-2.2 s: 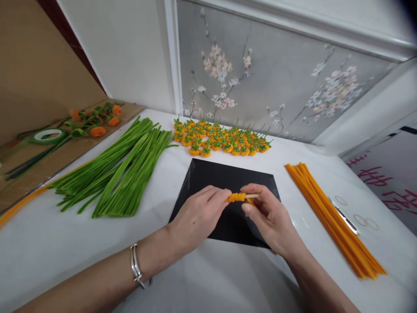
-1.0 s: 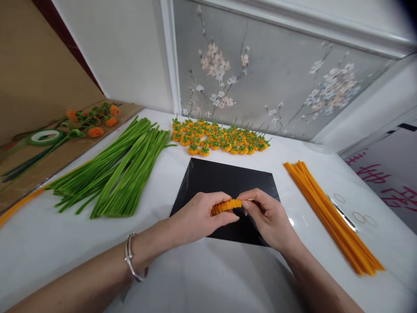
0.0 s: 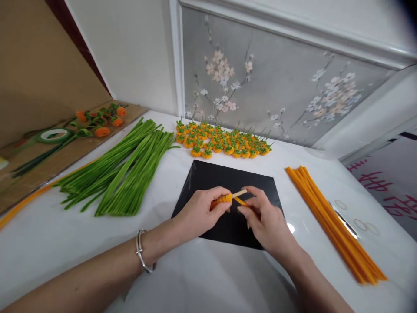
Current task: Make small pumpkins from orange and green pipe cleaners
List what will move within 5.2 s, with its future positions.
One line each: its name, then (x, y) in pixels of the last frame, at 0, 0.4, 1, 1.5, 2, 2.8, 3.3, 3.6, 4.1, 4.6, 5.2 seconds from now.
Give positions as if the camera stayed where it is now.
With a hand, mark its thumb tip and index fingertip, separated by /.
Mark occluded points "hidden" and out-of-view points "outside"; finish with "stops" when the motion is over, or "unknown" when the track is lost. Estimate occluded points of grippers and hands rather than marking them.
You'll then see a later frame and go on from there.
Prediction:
coiled orange pipe cleaner: (226, 199) (228, 199) (235, 214) (233, 204) (238, 209) (233, 205) (235, 205) (237, 209) (237, 213) (232, 201) (235, 205)
thin wooden stick: (236, 195) (233, 194) (247, 217) (237, 200) (248, 203) (238, 201) (239, 203) (233, 207) (245, 215) (237, 197) (238, 202)
left hand: (230, 203)/(235, 202) (224, 199)/(231, 190) (233, 215)/(236, 209) (226, 202)/(233, 196) (236, 215)/(239, 204) (231, 207)/(236, 197) (234, 207)/(235, 201) (235, 210)/(234, 208) (237, 214)/(234, 216) (229, 201)/(235, 194) (229, 206)/(234, 202)
right hand: (243, 207)/(240, 195) (243, 212)/(236, 215) (246, 202)/(240, 208) (243, 218)/(240, 225) (250, 203)/(245, 207) (242, 219)/(241, 230) (248, 210)/(243, 212) (253, 204)/(247, 209) (247, 201)/(242, 206) (240, 213)/(235, 219) (252, 207)/(243, 210)

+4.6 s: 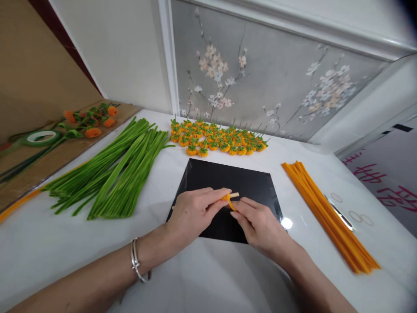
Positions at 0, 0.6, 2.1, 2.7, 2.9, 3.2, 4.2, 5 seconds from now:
coiled orange pipe cleaner: (228, 199) (231, 203) (227, 197) (237, 213) (238, 215) (236, 212) (232, 202) (232, 205)
thin wooden stick: (233, 196) (234, 201) (232, 194) (210, 209) (210, 212) (211, 209) (237, 199) (203, 207)
left hand: (224, 200)/(231, 192) (225, 204)/(230, 200) (225, 200)/(233, 195) (236, 217)/(234, 214) (237, 219)/(232, 220) (234, 212)/(235, 214) (230, 205)/(241, 206) (227, 204)/(233, 206)
right hand: (237, 211)/(231, 217) (248, 205)/(239, 208) (241, 205)/(236, 203) (244, 204)/(239, 211) (240, 203)/(244, 212) (241, 200)/(245, 210) (240, 206)/(238, 209) (237, 202)/(236, 213)

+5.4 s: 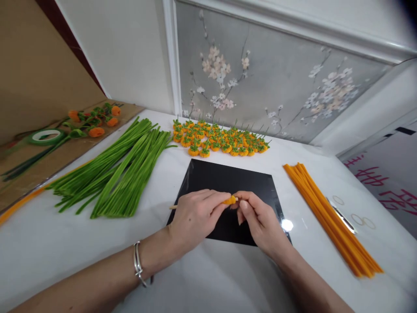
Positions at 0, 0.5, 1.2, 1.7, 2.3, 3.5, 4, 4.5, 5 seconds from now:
coiled orange pipe cleaner: (230, 201) (228, 204) (232, 197) (234, 196) (230, 202) (233, 202) (226, 209) (229, 211) (218, 196)
thin wooden stick: (205, 203) (238, 203) (228, 197) (216, 195) (228, 202) (229, 202) (236, 210) (236, 210) (237, 196)
left hand: (226, 201)/(231, 201) (227, 207)/(229, 191) (222, 198)/(226, 196) (227, 207)/(227, 190) (225, 202)/(228, 200) (222, 203)/(228, 201) (228, 216)/(230, 207) (231, 213)/(229, 214) (220, 198)/(219, 200)
right hand: (242, 202)/(234, 200) (243, 204)/(236, 204) (251, 197)/(247, 198) (254, 198)/(250, 199) (245, 202)/(243, 205) (247, 202)/(246, 209) (241, 213)/(229, 207) (240, 211)/(237, 215) (258, 196)/(253, 200)

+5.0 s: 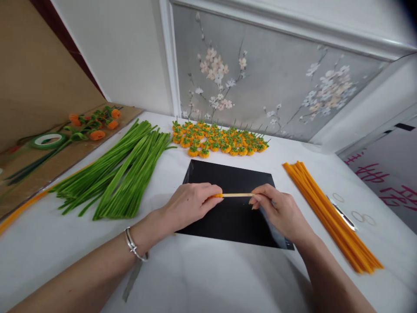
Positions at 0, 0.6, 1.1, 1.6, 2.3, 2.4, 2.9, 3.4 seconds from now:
coiled orange pipe cleaner: (218, 196) (208, 184) (219, 196) (235, 199) (226, 197) (227, 198) (231, 202) (231, 201)
thin wooden stick: (236, 196) (261, 175) (257, 181) (262, 184) stops
left hand: (219, 198)/(219, 199) (218, 186)/(218, 191) (222, 201)/(227, 173) (229, 210)/(231, 180) (229, 203)/(232, 187) (229, 202)/(232, 188) (228, 205)/(234, 185) (227, 204)/(233, 203)
right hand: (257, 195)/(252, 199) (286, 182)/(283, 183) (263, 190)/(264, 176) (248, 200)/(238, 196) (252, 203)/(240, 200) (252, 204)/(242, 199) (243, 205)/(237, 203) (239, 206)/(235, 200)

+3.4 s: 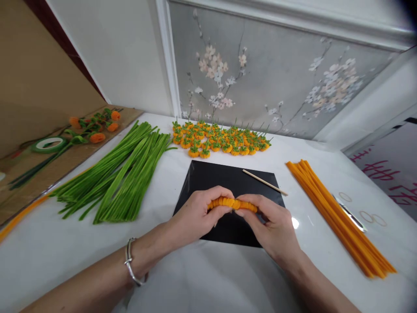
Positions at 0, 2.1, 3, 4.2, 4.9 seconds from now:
coiled orange pipe cleaner: (233, 203) hidden (216, 205) (222, 193) (228, 206)
green pipe cleaner: hidden hidden (180, 216) (274, 202) (256, 209)
right hand: (242, 208)/(238, 202) (100, 194)/(87, 202) (183, 200)/(142, 191) (265, 203)/(258, 196) (257, 210)/(246, 208)

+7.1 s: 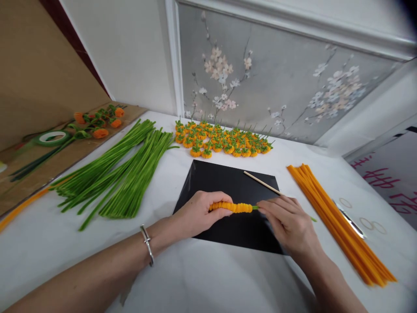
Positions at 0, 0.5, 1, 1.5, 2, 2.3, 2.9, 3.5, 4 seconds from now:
coiled orange pipe cleaner: (231, 207) (238, 203) (235, 202) (236, 208) (245, 204) (242, 210) (239, 195) (234, 195) (238, 189)
green pipe cleaner: (255, 208) (261, 206) (261, 203) (256, 210) (254, 204) (256, 206) (264, 202) (258, 202) (256, 200)
left hand: (231, 212)/(233, 210) (232, 219)/(232, 195) (224, 206)/(229, 203) (226, 211)/(231, 212) (221, 185)/(226, 194) (227, 223)/(232, 210) (226, 211)/(232, 193) (235, 220)/(239, 194) (241, 216)/(242, 198)
right hand: (263, 208)/(256, 208) (266, 207)/(259, 206) (272, 205)/(265, 203) (261, 209)/(254, 209) (270, 207)/(262, 204) (267, 205)/(258, 204) (273, 210)/(261, 193) (263, 217)/(247, 207) (255, 227)/(246, 228)

